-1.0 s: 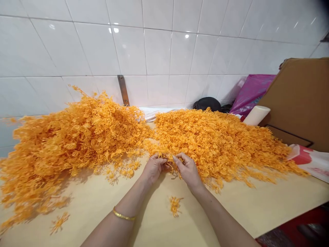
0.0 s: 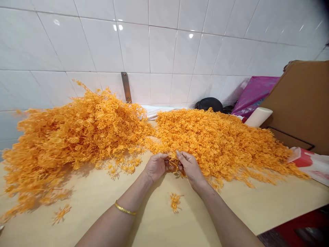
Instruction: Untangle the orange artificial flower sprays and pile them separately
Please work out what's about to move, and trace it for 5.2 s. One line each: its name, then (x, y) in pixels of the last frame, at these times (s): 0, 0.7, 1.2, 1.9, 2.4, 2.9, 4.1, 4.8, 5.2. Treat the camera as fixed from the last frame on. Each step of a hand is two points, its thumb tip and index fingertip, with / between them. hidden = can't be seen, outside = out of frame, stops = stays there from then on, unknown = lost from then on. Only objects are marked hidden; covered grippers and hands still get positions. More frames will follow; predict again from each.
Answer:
orange artificial flower spray: (174, 162) (174, 165) (172, 160) (171, 159) (159, 151) (160, 144) (158, 142) (153, 144) (155, 142)
small orange flower cluster: (175, 202) (175, 202) (175, 202) (175, 202) (175, 202) (163, 195) hidden hidden hidden
left hand: (169, 157)/(172, 156) (174, 155)/(173, 159) (166, 150)/(164, 155) (170, 152)/(166, 158) (153, 144)/(151, 150) (155, 139)/(156, 140) (156, 139)/(152, 134) (152, 137)/(149, 132) (149, 135)/(150, 133)
right hand: (177, 152)/(181, 162) (174, 154)/(175, 159) (185, 149)/(187, 152) (181, 151)/(182, 159) (182, 163)/(190, 175) (167, 199)/(164, 202) (161, 128)/(161, 132) (152, 131)/(160, 137) (153, 130)/(158, 137)

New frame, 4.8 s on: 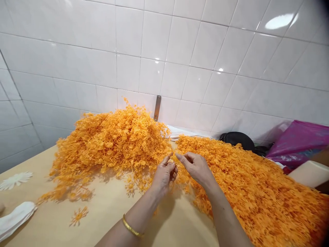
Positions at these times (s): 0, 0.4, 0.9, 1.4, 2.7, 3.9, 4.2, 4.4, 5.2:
orange artificial flower spray: (177, 170) (179, 168) (180, 168) (187, 171) (190, 183) (184, 179) (186, 176) (186, 176) (181, 175)
left hand: (178, 162)/(173, 155) (175, 160)/(174, 156) (178, 163)/(170, 155) (184, 168)/(183, 166) (191, 181)/(182, 180) (181, 167)/(174, 174) (180, 167)/(176, 177) (179, 168)/(178, 177) (178, 165)/(176, 164)
right hand: (179, 156)/(186, 165) (181, 156)/(185, 165) (181, 153)/(179, 154) (190, 148)/(188, 157) (183, 157)/(189, 165) (183, 161)/(186, 165) (195, 151)/(199, 158) (194, 152)/(198, 159) (184, 161)/(186, 162)

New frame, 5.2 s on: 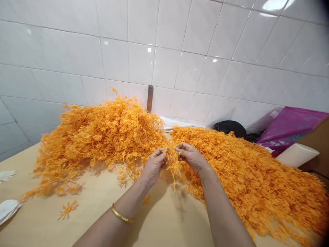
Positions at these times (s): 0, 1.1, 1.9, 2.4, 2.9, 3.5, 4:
orange artificial flower spray: (173, 163) (172, 166) (173, 172) (175, 175) stops
left hand: (169, 154)/(168, 154) (167, 155)/(164, 163) (171, 159)/(166, 169) (173, 162)/(171, 170) (174, 162)/(170, 171) (171, 161)/(167, 169) (170, 160)/(166, 168)
right hand: (175, 149)/(178, 151) (187, 144)/(190, 144) (187, 143)/(188, 146) (170, 156)/(174, 160) (192, 141)/(194, 146) (169, 154)/(175, 161) (178, 147)/(180, 157)

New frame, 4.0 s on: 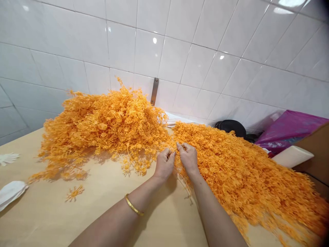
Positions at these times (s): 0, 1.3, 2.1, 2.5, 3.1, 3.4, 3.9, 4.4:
orange artificial flower spray: (179, 168) (184, 174) (180, 167) (181, 167) (180, 166) stops
pile of loose orange flowers: (243, 173) (243, 173) (238, 170) (236, 164) (235, 161) (252, 173) stops
left hand: (174, 153)/(170, 160) (181, 160)/(178, 167) (173, 156)/(169, 164) stops
right hand: (182, 141)/(184, 151) (191, 152)/(191, 159) (231, 200)/(233, 176) (225, 176)/(225, 164) (220, 173)/(223, 160) (242, 185)/(250, 169) (268, 218)/(288, 218) (259, 229)/(256, 217)

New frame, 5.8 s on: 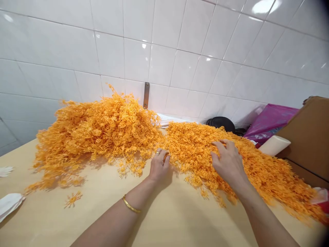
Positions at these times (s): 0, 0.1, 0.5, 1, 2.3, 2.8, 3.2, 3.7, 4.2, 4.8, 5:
orange artificial flower spray: (172, 159) (172, 158) (171, 151) (198, 135) (197, 228) (195, 228) (201, 240) (203, 239) hidden hidden hidden
orange artificial flower spray: hidden hidden hidden hidden hidden (163, 182) (179, 211) (190, 210) (197, 197) (198, 204) (197, 206)
left hand: (168, 156)/(170, 157) (168, 156)/(170, 155) (167, 152)/(168, 144) (166, 156)/(167, 144) unknown
right hand: (214, 151)/(213, 148) (208, 153)/(206, 148) (176, 151)/(173, 149) (208, 123)/(208, 124) outside/(197, 219) (208, 246)/(194, 213) (207, 244)/(195, 216) (201, 238)/(194, 216) outside/(265, 226) outside/(214, 238) (201, 245)/(203, 236)

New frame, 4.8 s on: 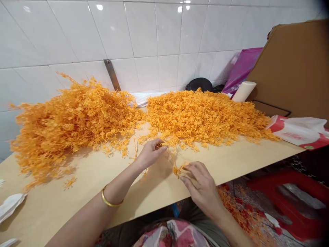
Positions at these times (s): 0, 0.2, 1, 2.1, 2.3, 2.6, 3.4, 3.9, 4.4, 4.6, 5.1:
orange artificial flower spray: (170, 154) (171, 157) (165, 155) (138, 122) (144, 139) (152, 147) (148, 135) (152, 142) (148, 142) (149, 143) (150, 144)
left hand: (170, 146)/(167, 148) (174, 153)/(172, 148) (170, 151)/(173, 152) (141, 112)/(143, 113) (143, 136)/(141, 138) (153, 155)/(154, 154) (152, 137)/(147, 141) (155, 140)/(153, 134) (145, 132)/(149, 136) (149, 134)/(152, 138) (157, 141)/(158, 140)
right hand: (185, 176)/(183, 171) (176, 178)/(179, 173) (175, 161)/(174, 163) (143, 150)/(142, 147) unknown

